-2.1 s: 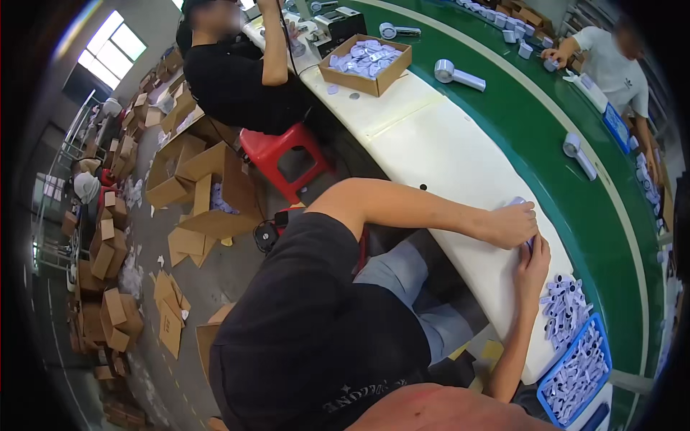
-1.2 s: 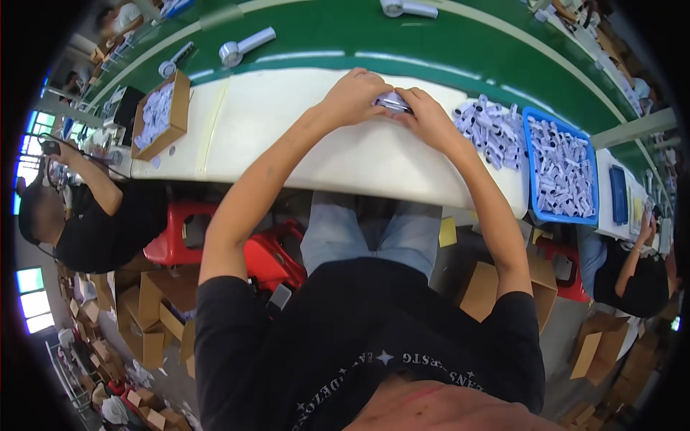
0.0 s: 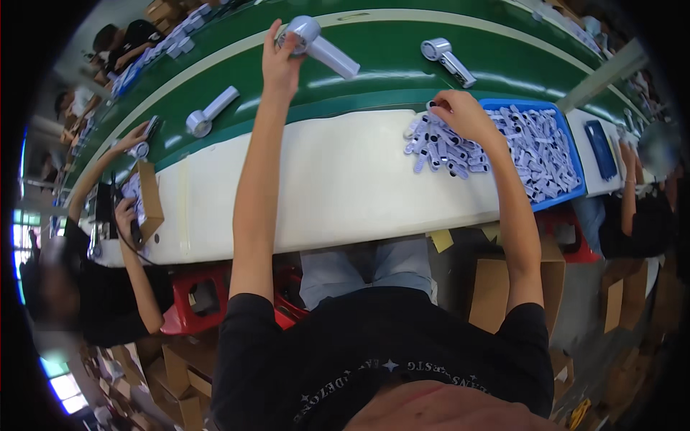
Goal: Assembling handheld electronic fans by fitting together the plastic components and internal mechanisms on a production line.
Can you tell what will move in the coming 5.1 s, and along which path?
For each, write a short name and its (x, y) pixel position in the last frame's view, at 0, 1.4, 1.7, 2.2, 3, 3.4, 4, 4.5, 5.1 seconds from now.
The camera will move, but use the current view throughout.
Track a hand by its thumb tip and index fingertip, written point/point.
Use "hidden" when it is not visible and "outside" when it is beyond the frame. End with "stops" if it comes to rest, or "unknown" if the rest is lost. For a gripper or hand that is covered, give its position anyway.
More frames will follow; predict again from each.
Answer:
lavender handheld fan: (319, 47) (319, 116) (321, 118) (323, 119) (308, 199) (321, 213) (343, 174) (344, 173) (346, 159)
small lavender button cover: (436, 105) (335, 114) (337, 118) (336, 121) (322, 195) (334, 203) (349, 179) (349, 179) (354, 161)
left hand: (295, 31)/(291, 23) (293, 92)/(324, 82) (298, 91)/(325, 85) (298, 94)/(320, 84) (322, 208)/(308, 190) (339, 215)/(325, 199) (337, 184)/(338, 159) (335, 181)/(337, 157) (337, 163)/(343, 152)
right hand: (433, 111)/(436, 105) (338, 121)/(340, 106) (338, 126)/(339, 112) (339, 132)/(340, 121) (343, 199)/(332, 193) (355, 210)/(348, 202) (351, 187)/(348, 162) (354, 186)/(348, 161) (365, 169)/(360, 146)

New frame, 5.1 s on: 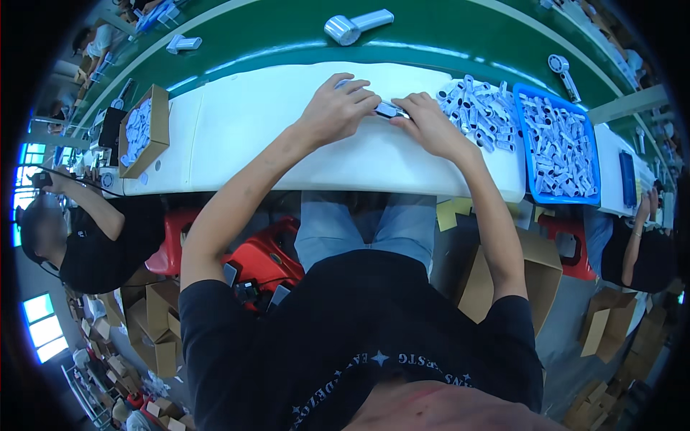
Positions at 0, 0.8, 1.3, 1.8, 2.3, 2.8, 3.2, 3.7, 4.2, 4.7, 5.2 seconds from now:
lavender handheld fan: (379, 106) (372, 79) (372, 79) (372, 79) (372, 79) (378, 74) (379, 75) (378, 75) (380, 74) (378, 76) (373, 79)
lavender handheld fan: (357, 26) (382, 27) (218, 100) (220, 119) stops
small lavender button cover: (387, 110) (315, 130) (223, 179) (278, 138) (384, 73) (394, 74) (394, 76) (392, 78) (394, 76) (391, 88) (384, 98)
left hand: (371, 107)/(379, 97) (321, 142)/(321, 127) (248, 182)/(237, 167) (294, 136)/(288, 118) (354, 84)/(332, 54) (378, 74)/(353, 37) (377, 74)/(347, 38) (375, 72)/(355, 41) (378, 72)/(358, 41) (392, 75)/(369, 55) (392, 80)/(369, 63)
right hand: (396, 120)/(395, 97) (400, 29)/(382, 15) (231, 114)/(235, 91) (302, 139)/(301, 129) (389, 81)/(394, 72) (396, 84)/(399, 77) (398, 86)/(401, 79) (395, 90)/(400, 83) (396, 87)/(401, 80) (393, 94)/(400, 91) (390, 99)/(397, 101)

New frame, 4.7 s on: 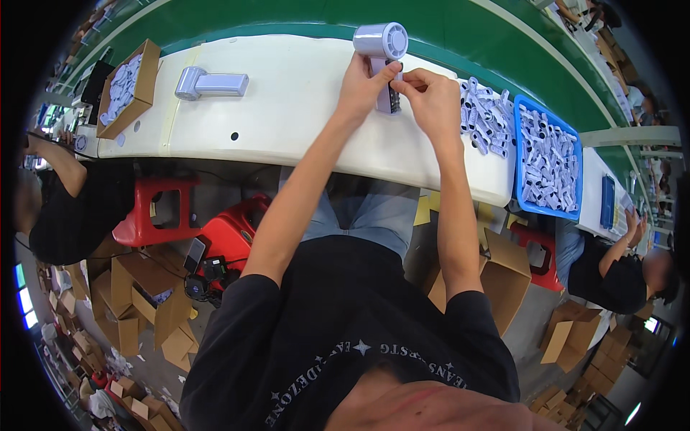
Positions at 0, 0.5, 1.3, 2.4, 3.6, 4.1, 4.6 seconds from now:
lavender handheld fan: (384, 62) (379, 64) (373, 98) (386, 94) (465, 16) stops
lavender handheld fan: hidden hidden hidden hidden outside outside (397, 22)
small lavender button cover: (397, 75) (390, 84) (379, 106) (391, 103) (468, 17) stops
small lavender button cover: hidden hidden hidden hidden (453, 94) (442, 85) (419, 24)
left hand: (400, 63)/(378, 40) (397, 68)/(376, 48) (369, 110)/(373, 79) (376, 103)/(372, 85) outside outside (410, 62)/(400, 27)
right hand: (396, 82)/(403, 81) (393, 87)/(399, 90) (383, 113)/(387, 91) (388, 110)/(392, 86) (460, 100)/(463, 95) (446, 88)/(442, 78) (418, 34)/(422, 24)

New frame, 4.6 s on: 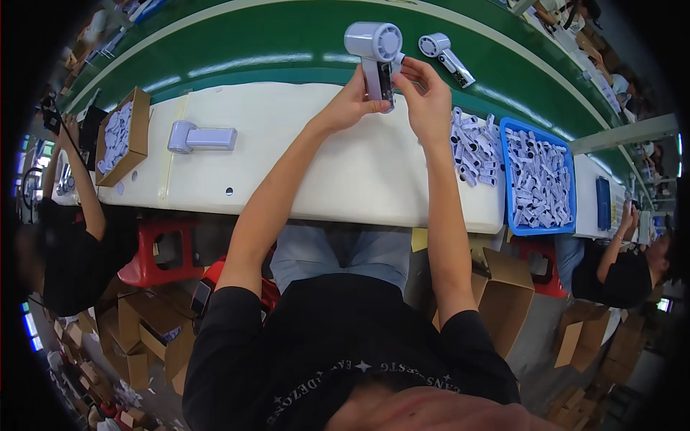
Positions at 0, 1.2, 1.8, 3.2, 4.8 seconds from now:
lavender handheld fan: (376, 61) (382, 71) (377, 76) (374, 148) (382, 147)
small lavender button cover: (398, 62) (391, 84) (383, 99) (378, 159) (385, 146)
left hand: (393, 102)/(380, 64) (398, 86)/(384, 82) (391, 83)/(386, 85) (373, 164)/(369, 135) (374, 147)/(374, 135)
right hand: (398, 74)/(401, 61) (390, 95)/(395, 93) (378, 103)/(387, 103) (384, 168)/(382, 138) (391, 156)/(396, 138)

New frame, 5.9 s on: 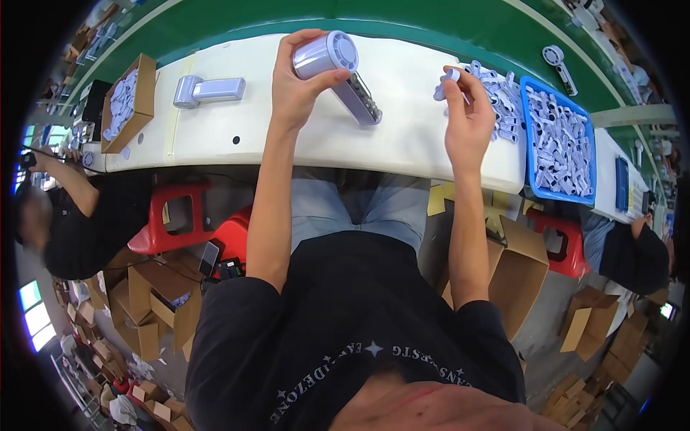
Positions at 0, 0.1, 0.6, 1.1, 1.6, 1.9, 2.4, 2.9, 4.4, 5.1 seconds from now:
lavender handheld fan: (340, 75) (342, 70) (361, 68) (362, 72) (375, 82) (375, 83) (368, 80) (366, 69) (363, 99) (360, 71)
small lavender button cover: (446, 84) (423, 86) (396, 79) (391, 77) (396, 90) (395, 90) (389, 88) (374, 78) (384, 141) (369, 95)
left hand: (353, 71)/(325, 32) (345, 65)/(316, 29) (370, 56)/(339, 3) (393, 62)/(354, 7) (407, 67)/(370, 27) (403, 63)/(372, 27) (386, 58)/(365, 20) (339, 26)/(339, 27) (364, 137)/(389, 74) (349, 78)/(363, 71)
right hand: (435, 84)/(438, 69) (425, 86)/(427, 68) (388, 91)/(397, 69) (388, 95)/(395, 75) (393, 107)/(401, 95) (394, 104)/(401, 95) (391, 94)/(395, 83) (369, 102)/(380, 74) (369, 142)/(401, 92) (366, 108)/(383, 69)

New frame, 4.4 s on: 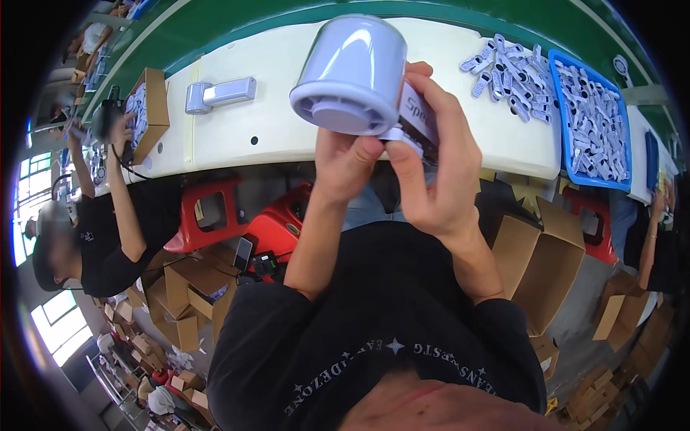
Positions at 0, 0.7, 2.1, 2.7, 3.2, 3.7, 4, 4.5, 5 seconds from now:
lavender handheld fan: (372, 95) (370, 58) (385, 77) (383, 74) (388, 64) (391, 62) (389, 60) (374, 60) (390, 58)
small lavender button cover: (401, 140) (383, 83) (390, 88) (388, 83) (394, 73) (397, 70) (397, 66) stops
left hand: (374, 143)/(400, 61) (359, 68)/(374, 57) (386, 94)/(384, 62) (382, 85)/(376, 57) (384, 75)/(379, 54) (381, 72)/(377, 53) (388, 70)/(382, 47) (386, 69)/(380, 50) (376, 71)/(372, 54)
right hand: (385, 141)/(415, 82) (382, 99)/(396, 54) (404, 94)/(396, 63) (404, 90)/(399, 63) (399, 81)/(399, 56) (396, 77)/(397, 55) (397, 76)/(398, 51) stops

